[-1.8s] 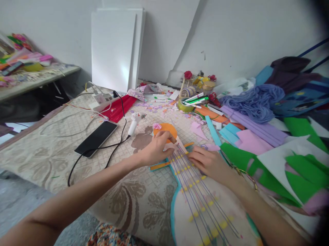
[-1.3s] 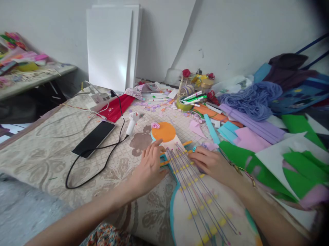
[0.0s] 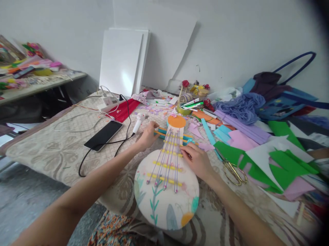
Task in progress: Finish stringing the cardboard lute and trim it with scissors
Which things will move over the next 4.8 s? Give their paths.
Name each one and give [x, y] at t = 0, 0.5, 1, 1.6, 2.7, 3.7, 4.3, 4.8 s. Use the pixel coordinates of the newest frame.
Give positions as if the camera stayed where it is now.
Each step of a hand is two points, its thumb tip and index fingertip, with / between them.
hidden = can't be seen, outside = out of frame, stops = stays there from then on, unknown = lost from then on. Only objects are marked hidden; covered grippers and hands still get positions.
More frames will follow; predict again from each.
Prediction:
right hand: [183, 151]/[179, 151] [183, 155]/[179, 154] [182, 156]/[179, 155] [183, 156]/[180, 156] [184, 158]/[181, 158] [186, 161]/[181, 159] [191, 161]/[186, 160] [186, 165]/[181, 165]

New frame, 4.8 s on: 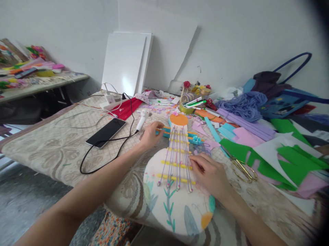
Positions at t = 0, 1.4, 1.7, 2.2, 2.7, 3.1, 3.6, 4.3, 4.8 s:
right hand: [194, 161]/[189, 161] [202, 195]/[197, 193] [201, 198]/[196, 195] [202, 199]/[195, 198] [203, 197]/[198, 196] [212, 189]/[207, 185] [223, 139]/[218, 134] [230, 96]/[224, 96] [214, 142]/[208, 142]

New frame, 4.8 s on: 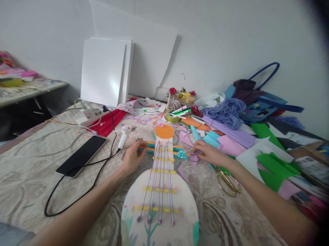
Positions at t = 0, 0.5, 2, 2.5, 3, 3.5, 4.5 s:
white hot glue gun: [124, 137] [124, 137] [147, 125] [172, 130] [177, 132] [177, 132] hidden
left hand: [146, 150]/[148, 147] [145, 149]/[147, 147] [151, 134]/[148, 135] [170, 137]/[167, 137] [176, 138]/[172, 139] [176, 139]/[172, 139] [178, 139]/[170, 137]
right hand: [200, 154]/[194, 155] [207, 130]/[204, 126] [189, 153]/[186, 154] stops

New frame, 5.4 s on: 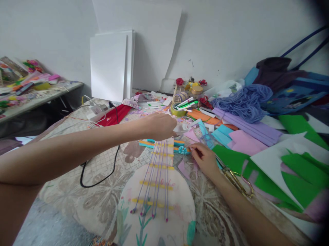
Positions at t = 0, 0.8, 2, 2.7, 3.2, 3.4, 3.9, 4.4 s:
left hand: [175, 134]/[169, 131] [175, 132]/[170, 129] [130, 132]/[130, 127] [130, 132]/[129, 125] [132, 133]/[129, 124] [132, 134]/[127, 124] [129, 137]/[119, 122] [166, 157]/[171, 156]
right hand: [192, 149]/[189, 149] [192, 149]/[189, 149] [175, 139]/[176, 142] [176, 134]/[177, 135] [175, 144]/[174, 147] [172, 148]/[171, 151] [170, 156]/[171, 159] [172, 160]/[171, 163]

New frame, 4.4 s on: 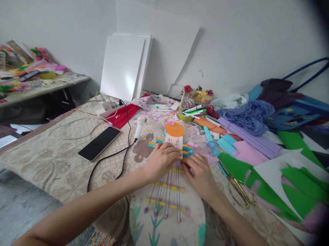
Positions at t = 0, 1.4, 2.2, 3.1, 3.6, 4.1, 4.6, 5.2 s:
right hand: [183, 163]/[181, 165] [186, 148]/[176, 143] [176, 137]/[178, 140] [158, 112]/[161, 115] [167, 124]/[167, 126] [166, 123]/[166, 125] [165, 121]/[166, 123] [165, 124]/[167, 126]

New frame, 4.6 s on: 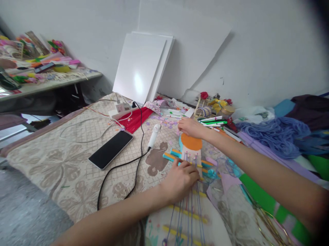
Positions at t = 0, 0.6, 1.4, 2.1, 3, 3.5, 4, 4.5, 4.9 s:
right hand: [181, 129]/[181, 132] [181, 133]/[183, 135] [179, 135]/[182, 138] [182, 132]/[183, 134] [181, 121]/[182, 123] [213, 138]/[209, 136] [218, 182]/[211, 176] [216, 175]/[206, 168] [208, 166]/[196, 159]

